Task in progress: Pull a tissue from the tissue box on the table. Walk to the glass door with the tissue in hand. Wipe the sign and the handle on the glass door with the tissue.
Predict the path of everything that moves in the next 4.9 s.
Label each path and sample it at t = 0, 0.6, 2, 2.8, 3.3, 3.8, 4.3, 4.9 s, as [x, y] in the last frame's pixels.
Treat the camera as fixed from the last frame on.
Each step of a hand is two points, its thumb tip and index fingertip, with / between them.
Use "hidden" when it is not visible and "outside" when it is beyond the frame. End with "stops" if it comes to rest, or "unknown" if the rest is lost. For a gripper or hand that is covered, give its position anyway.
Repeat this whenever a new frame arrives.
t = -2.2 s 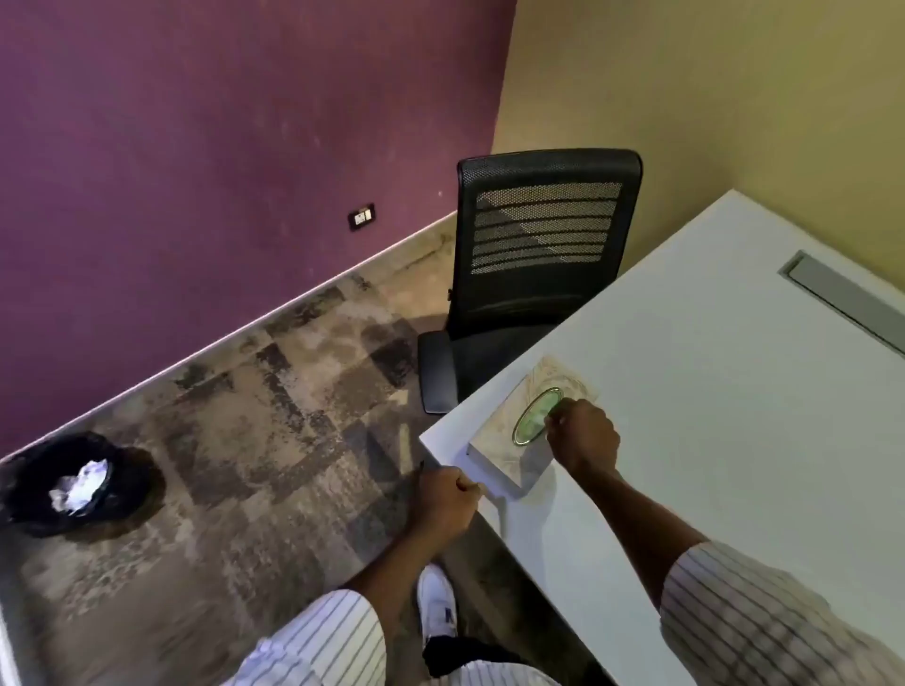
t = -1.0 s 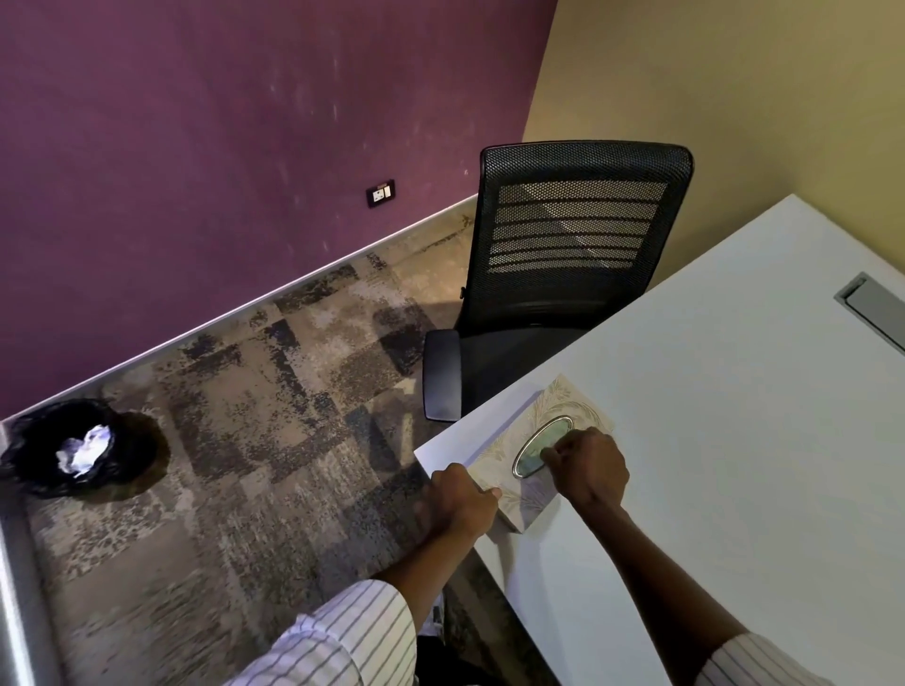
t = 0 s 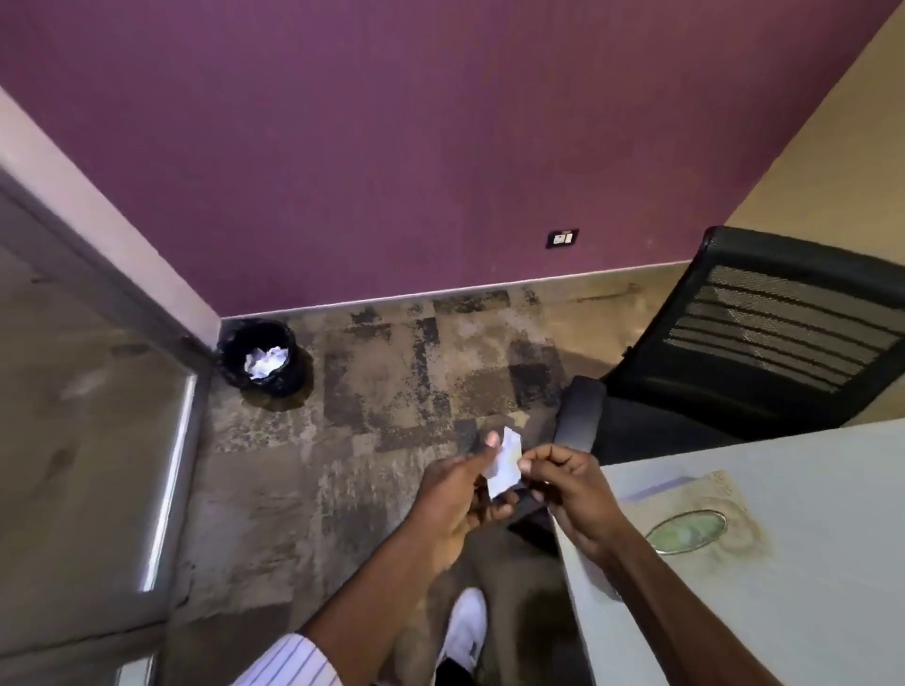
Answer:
white tissue: [505, 463] [162, 505] outside outside outside outside outside outside
left hand: [500, 440]/[512, 461] [147, 490]/[150, 512] unknown
right hand: [515, 469]/[515, 471] [148, 515]/[170, 503] outside outside outside outside outside outside

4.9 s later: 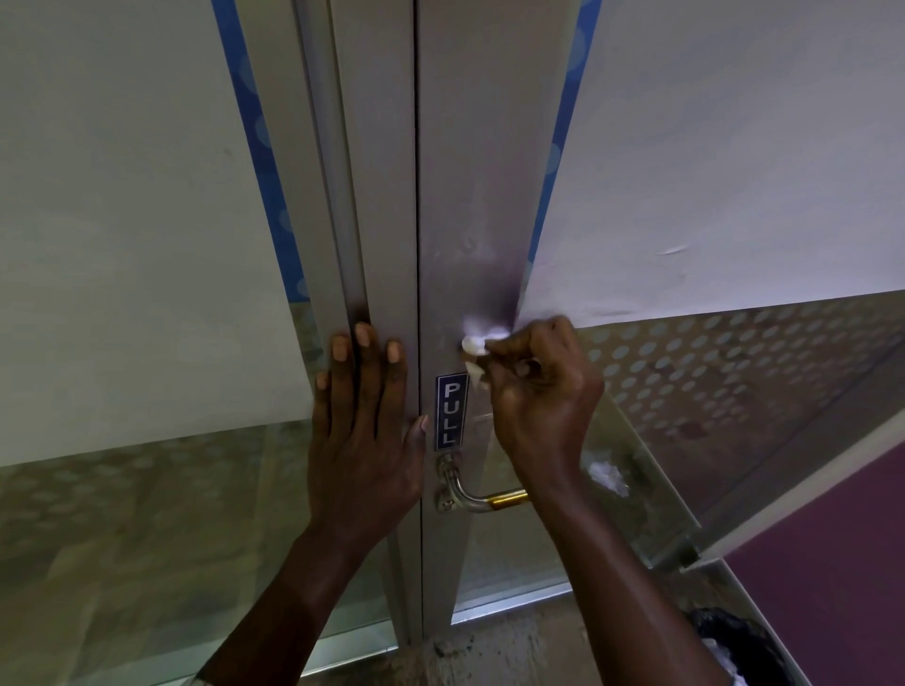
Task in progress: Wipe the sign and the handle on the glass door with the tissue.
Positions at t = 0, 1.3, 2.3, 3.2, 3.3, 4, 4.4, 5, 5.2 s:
white tissue: [475, 349] [472, 414] [477, 364] [465, 427] [463, 445] [458, 437] [479, 376] [505, 427] [565, 432]
right hand: [477, 349]/[497, 358] [476, 417]/[485, 418] [491, 364]/[498, 363] [478, 426]/[481, 426] [480, 446]/[475, 442] [474, 435]/[474, 431] [497, 372]/[503, 369] [504, 425]/[520, 424] [563, 430]/[576, 430]

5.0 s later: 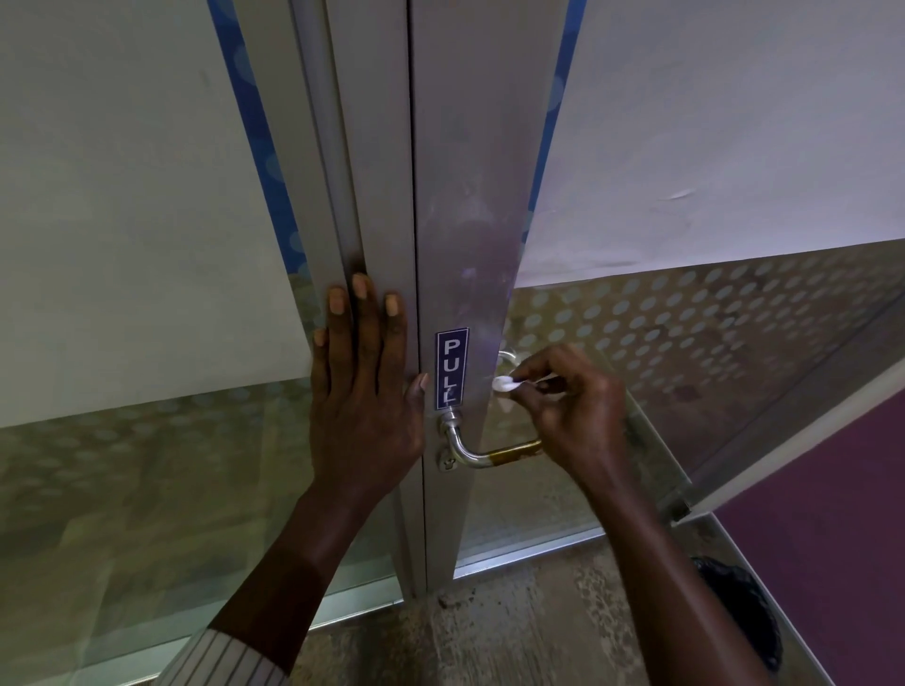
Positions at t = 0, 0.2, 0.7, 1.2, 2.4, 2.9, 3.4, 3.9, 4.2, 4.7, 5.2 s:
white tissue: [505, 383] [565, 386] [501, 456] [505, 454] [521, 439] [543, 407] [503, 458] [549, 432] [532, 430] [459, 433] [491, 456]
right hand: [504, 382]/[520, 380] [563, 385]/[577, 383] [498, 484]/[507, 468] [536, 470]/[518, 444] [534, 460]/[537, 431] [552, 417]/[546, 414] [521, 464]/[496, 451] [552, 438]/[544, 418] [511, 473]/[544, 420] [440, 506]/[463, 436] [470, 476]/[505, 444]

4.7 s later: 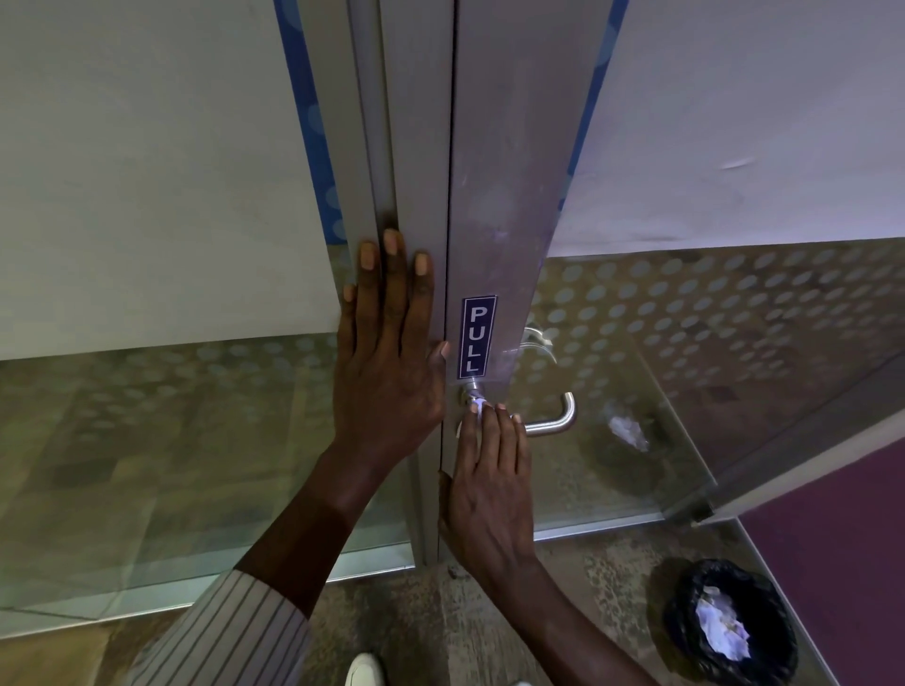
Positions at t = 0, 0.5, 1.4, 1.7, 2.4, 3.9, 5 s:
white tissue: [479, 405] [510, 430] [555, 410] [562, 396] [496, 429] [539, 414] [529, 417]
right hand: [455, 474]/[483, 408] [487, 447]/[525, 419] [505, 457]/[560, 402] [553, 405]/[562, 381] [552, 420]/[497, 416] [504, 453]/[552, 404] [550, 424]/[528, 409]

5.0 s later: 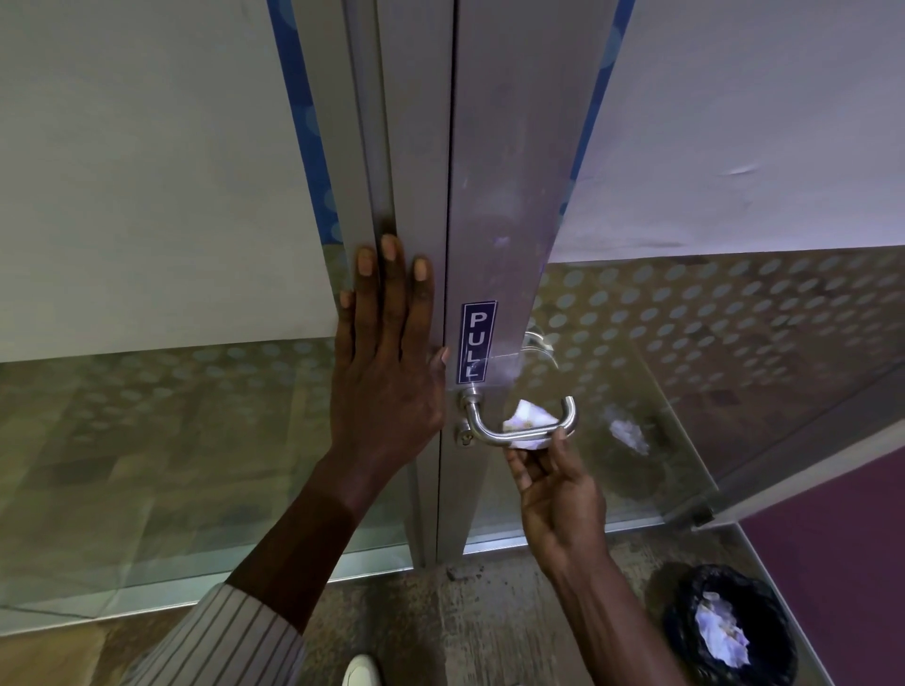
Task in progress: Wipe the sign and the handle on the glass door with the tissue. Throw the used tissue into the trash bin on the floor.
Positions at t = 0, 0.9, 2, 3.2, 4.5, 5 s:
white tissue: [529, 423] [469, 432] [530, 423] [555, 605] outside [815, 654]
left hand: [431, 335]/[394, 255] [434, 343]/[402, 257] [436, 341]/[397, 253] [552, 584]/[544, 578] [791, 662]/[784, 652] [700, 608]/[687, 600]
right hand: [550, 430]/[528, 415] [497, 474]/[484, 417] [510, 457]/[482, 424] [555, 621]/[569, 618] outside [831, 674]/[825, 666]

